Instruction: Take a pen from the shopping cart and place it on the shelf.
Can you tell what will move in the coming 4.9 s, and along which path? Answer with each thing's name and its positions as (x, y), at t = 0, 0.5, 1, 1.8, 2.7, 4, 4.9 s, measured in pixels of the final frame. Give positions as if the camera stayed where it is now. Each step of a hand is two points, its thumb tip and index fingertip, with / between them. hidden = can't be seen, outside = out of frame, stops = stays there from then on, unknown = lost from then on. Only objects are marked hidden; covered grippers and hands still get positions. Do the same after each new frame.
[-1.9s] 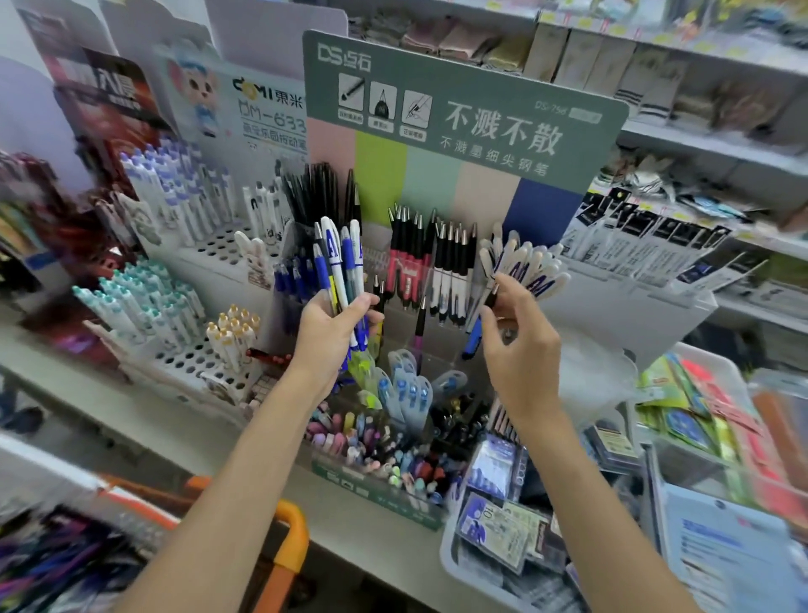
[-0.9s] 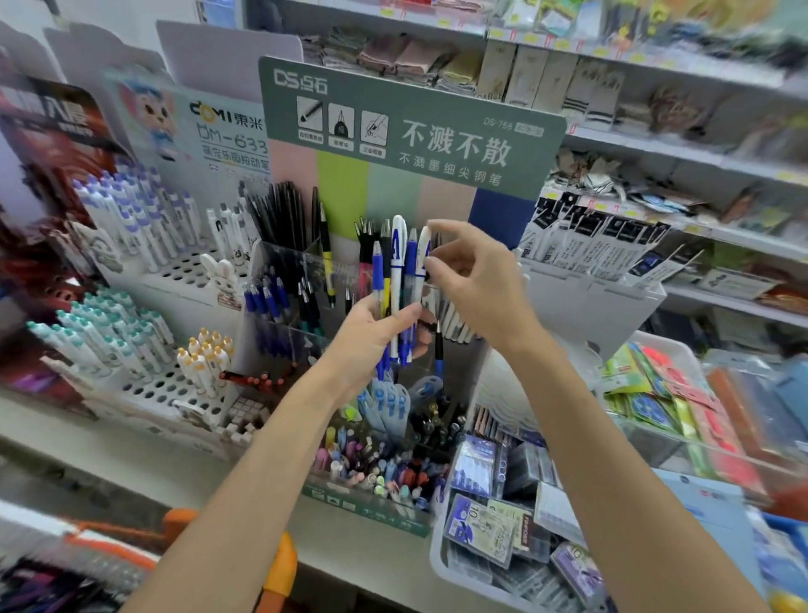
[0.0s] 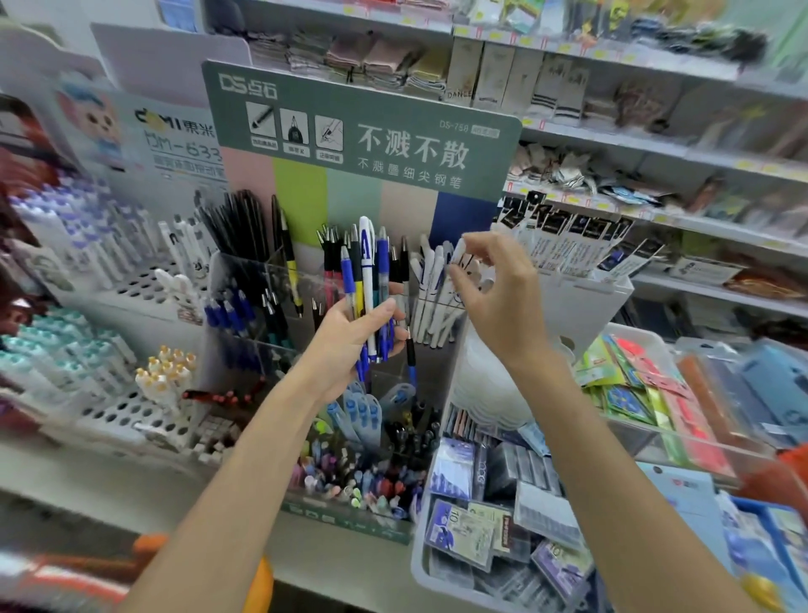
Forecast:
bunch of assorted pens: (366, 284) (366, 276) (203, 299) (172, 319) (189, 306) (177, 303) (337, 287)
blue retractable pen: (384, 281) (397, 269) (302, 267) hidden hidden hidden hidden
black pen with teal grip: hidden (383, 278) (219, 294) (197, 323) (278, 319) hidden hidden
black retractable pen: hidden hidden hidden (181, 311) (206, 299) (268, 312) hidden
white pen with blue clip: (367, 272) (367, 260) (196, 286) (165, 310) (187, 293) (184, 287) (497, 224)
black pen with yellow grip: (359, 293) (354, 282) (199, 318) (152, 325) (183, 327) (166, 313) hidden
blue retractable pen: (350, 288) (347, 279) (194, 309) (157, 327) (185, 326) (175, 323) (334, 281)
left hand: (392, 304)/(400, 295) (396, 301)/(402, 297) (238, 304)/(253, 312) (196, 322)/(223, 316) (218, 313)/(243, 303) (195, 306)/(246, 307) (355, 273)/(388, 285)
right hand: (454, 268)/(465, 247) (401, 254)/(406, 214) (313, 242)/(323, 211) (248, 279)/(240, 254) (278, 309)/(276, 291) (269, 303)/(270, 287) (510, 214)/(531, 183)

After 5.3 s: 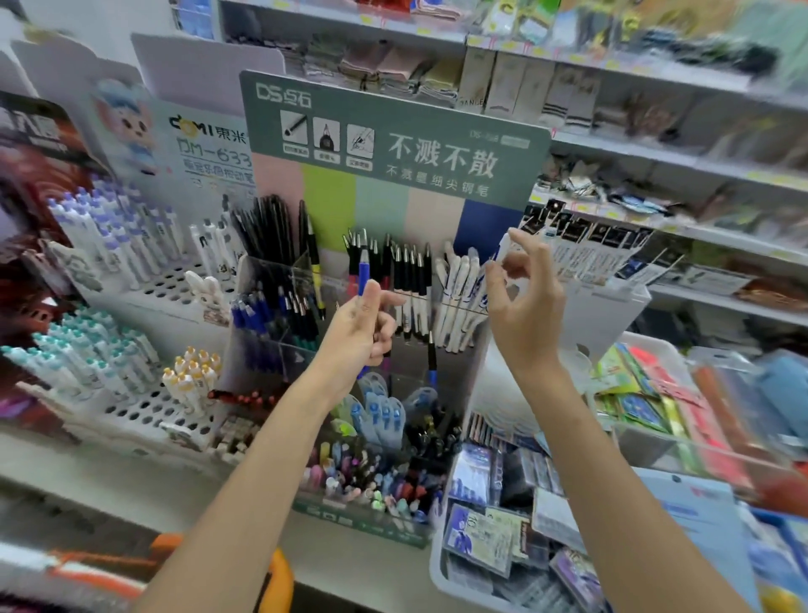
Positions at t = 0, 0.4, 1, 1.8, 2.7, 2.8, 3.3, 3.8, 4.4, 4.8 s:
white pen with blue clip: (494, 274) (483, 299) hidden hidden hidden hidden hidden hidden hidden hidden
black pen with yellow grip: hidden hidden (352, 293) (340, 217) (303, 266) stops
blue retractable pen: (364, 291) (365, 291) (334, 310) (263, 305) (262, 300) (272, 295) (315, 296) (274, 295) (235, 330) hidden
left hand: (375, 281)/(408, 306) (377, 287)/(403, 313) (355, 298)/(373, 298) (259, 290)/(279, 293) (262, 283)/(283, 276) (273, 281)/(294, 276) (325, 286)/(340, 276) (199, 329)/(219, 315) (153, 366)/(174, 352) outside
right hand: (497, 263)/(512, 235) (488, 270)/(489, 271) (409, 249)/(396, 223) (352, 171)/(359, 154) (324, 202)/(315, 186) (326, 204)/(315, 193) (319, 251)/(318, 238) (287, 258)/(285, 247) (249, 310)/(226, 291) (88, 499)/(61, 501)

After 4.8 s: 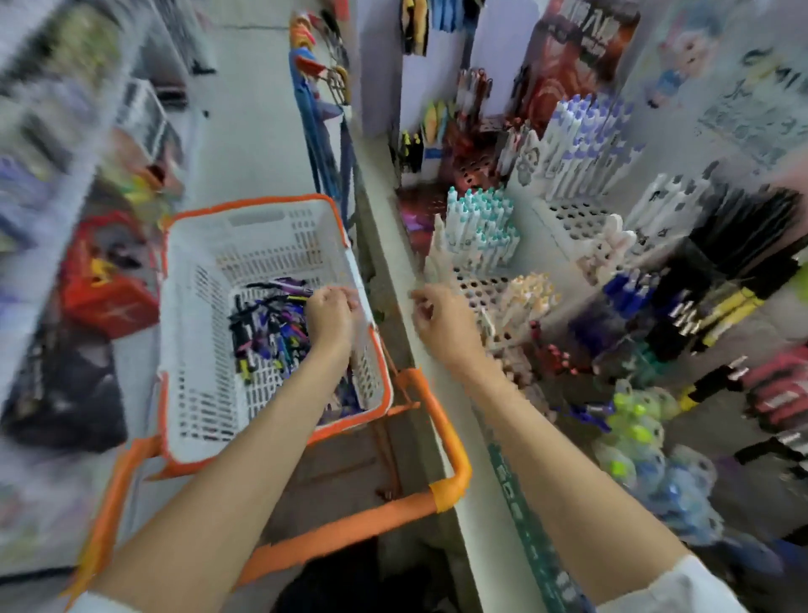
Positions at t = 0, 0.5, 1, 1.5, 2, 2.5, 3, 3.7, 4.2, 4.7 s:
bunch of mostly white pens: hidden hidden (314, 372) (324, 375) (304, 392) (268, 337) (279, 287) (290, 310) (294, 307) (290, 299)
white pen with blue clip: hidden hidden hidden hidden hidden hidden hidden hidden (316, 309) (311, 282)
black pen with teal grip: hidden hidden hidden hidden hidden (277, 315) (290, 260) (318, 298) (319, 286) hidden
left hand: (334, 301)/(354, 297) (284, 377)/(294, 377) (332, 370)/(288, 381) (339, 378)/(331, 384) (322, 385)/(314, 395) (282, 329)/(259, 338) (302, 288)/(296, 282) (305, 304)/(284, 313) (316, 308)/(306, 309) (307, 299)/(311, 296)
right hand: (422, 317)/(413, 304) (359, 347)/(353, 326) (364, 359)/(356, 348) (366, 357)/(361, 356) (366, 359)/(360, 358) (351, 341)/(341, 331) (354, 305)/(321, 310) (296, 277)/(294, 279) (304, 282)/(301, 270) (301, 277)/(307, 260)

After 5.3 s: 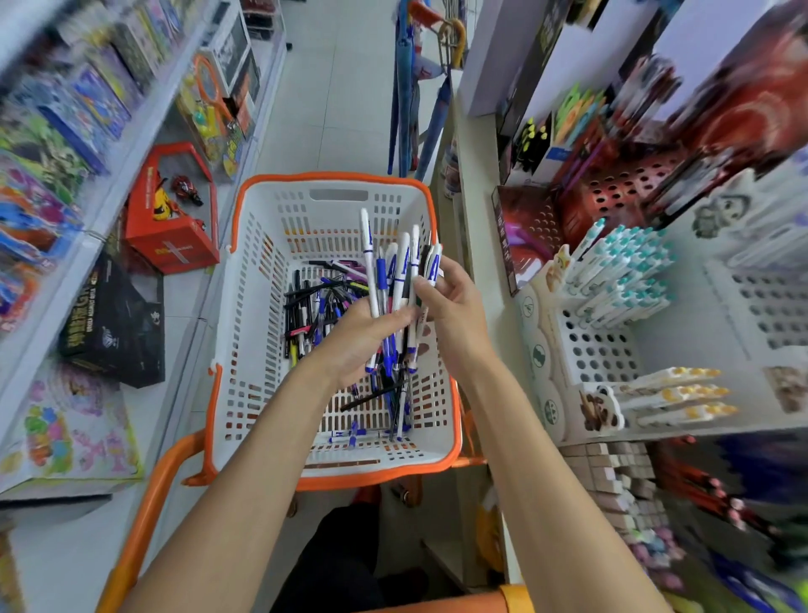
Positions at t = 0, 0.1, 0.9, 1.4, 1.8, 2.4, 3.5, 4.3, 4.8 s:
bunch of mostly white pens: (394, 291) (401, 290) (621, 290) outside outside outside outside outside outside
white pen with blue clip: (427, 284) (432, 281) (673, 262) outside hidden hidden hidden hidden hidden
white pen with blue clip: (370, 268) (379, 264) (613, 244) outside outside outside outside outside outside
blue retractable pen: (383, 291) (389, 286) (611, 287) outside outside outside outside outside outside
left hand: (419, 310)/(422, 300) (426, 308)/(431, 303) (652, 322)/(642, 329) outside outside outside outside outside outside
right hand: (418, 286)/(415, 266) (422, 285)/(421, 264) (678, 258)/(717, 197) outside unknown

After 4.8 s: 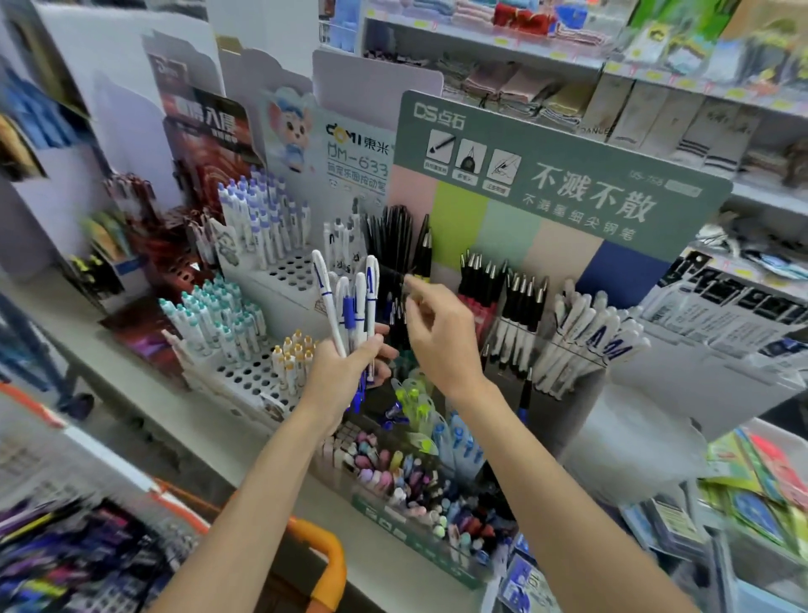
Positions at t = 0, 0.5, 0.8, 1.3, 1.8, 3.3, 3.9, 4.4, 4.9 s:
bunch of mostly white pens: (351, 310) (453, 287) (492, 294) (493, 301) (510, 294) (489, 284) (457, 283) (481, 289) (449, 271)
white pen with blue clip: (371, 303) (573, 260) (696, 266) (618, 330) hidden hidden hidden hidden hidden
white pen with blue clip: (360, 307) (468, 287) (509, 291) (510, 302) (529, 293) hidden hidden hidden hidden
black pen with white grip: hidden hidden hidden hidden hidden (526, 300) (552, 304) (549, 327) (549, 327)
black pen with pink grip: hidden hidden hidden hidden hidden (508, 287) (505, 297) (503, 306) (590, 259)
white pen with blue clip: hidden hidden (490, 286) (491, 293) (509, 285) (496, 275) (471, 283) (493, 287) (462, 267)
white pen with blue clip: (328, 303) (436, 274) (478, 276) (478, 284) (500, 272) (472, 254) (439, 261) (466, 263) (433, 249)
blue retractable pen: (351, 326) (454, 302) (494, 305) (495, 315) (509, 306) (485, 294) (453, 295) (477, 300) (449, 280)
left hand: (377, 339)/(385, 333) (479, 320)/(483, 324) (518, 326)/(527, 330) (519, 334)/(529, 335) (542, 320)/(532, 337) (513, 300)/(535, 315) (482, 300)/(496, 292) (509, 306)/(528, 300) (476, 282)/(492, 283)
right hand: (412, 300)/(409, 271) (586, 240)/(625, 203) (715, 250)/(766, 219) (653, 288)/(612, 310) (530, 275)/(536, 253) (526, 274)/(533, 246) (554, 269)/(564, 266) (565, 268)/(563, 252) (622, 232)/(636, 213)

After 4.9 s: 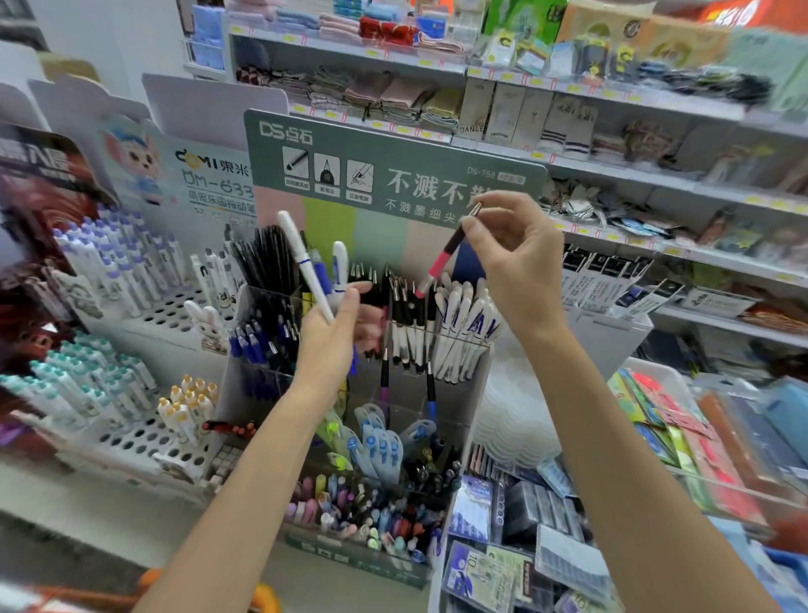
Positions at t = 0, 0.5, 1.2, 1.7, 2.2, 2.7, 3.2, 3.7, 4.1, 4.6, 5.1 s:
bunch of mostly white pens: (327, 284) (299, 291) (389, 281) (389, 278) hidden hidden hidden hidden hidden hidden hidden
black pen with pink grip: (447, 253) (371, 308) hidden hidden hidden hidden hidden hidden hidden hidden hidden
white pen with blue clip: (340, 278) (315, 290) (470, 249) (470, 319) hidden hidden hidden hidden hidden hidden hidden
white pen with blue clip: (306, 265) (275, 275) (380, 254) (379, 258) (398, 265) (498, 260) hidden hidden hidden hidden hidden
blue retractable pen: (328, 293) (302, 296) (398, 300) (397, 291) (406, 298) (384, 311) (363, 313) (294, 317) (255, 316) hidden hidden
left hand: (354, 291)/(373, 288) (312, 294)/(344, 297) (413, 286)/(432, 284) (407, 289)/(430, 312) (417, 297)/(427, 325) (376, 284)/(419, 307) (359, 300)/(391, 319) (294, 305)/(321, 308) (147, 348)/(175, 337) (74, 411)/(107, 397) outside
right hand: (467, 224)/(474, 206) (374, 262)/(376, 257) (493, 217)/(506, 194) (484, 280)/(478, 278) (403, 249)/(410, 204) (509, 250)/(518, 222) (494, 247)/(476, 264) (294, 278)/(296, 257) (258, 286)/(259, 277) (192, 326)/(172, 314) outside

